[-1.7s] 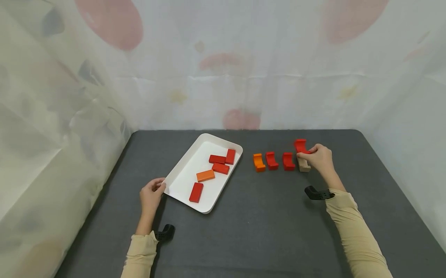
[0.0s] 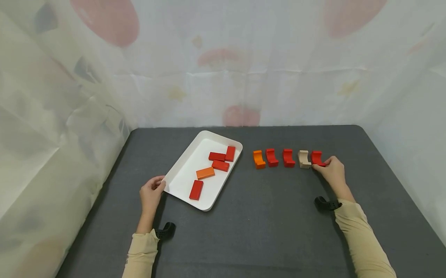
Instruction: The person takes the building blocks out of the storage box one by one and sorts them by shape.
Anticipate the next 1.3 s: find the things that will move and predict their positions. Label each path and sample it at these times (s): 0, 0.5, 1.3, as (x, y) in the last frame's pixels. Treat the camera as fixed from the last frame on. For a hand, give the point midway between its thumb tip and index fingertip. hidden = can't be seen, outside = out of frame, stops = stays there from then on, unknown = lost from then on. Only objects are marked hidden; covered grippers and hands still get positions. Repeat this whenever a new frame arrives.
right hand: (316, 166) (316, 159) (251, 152)

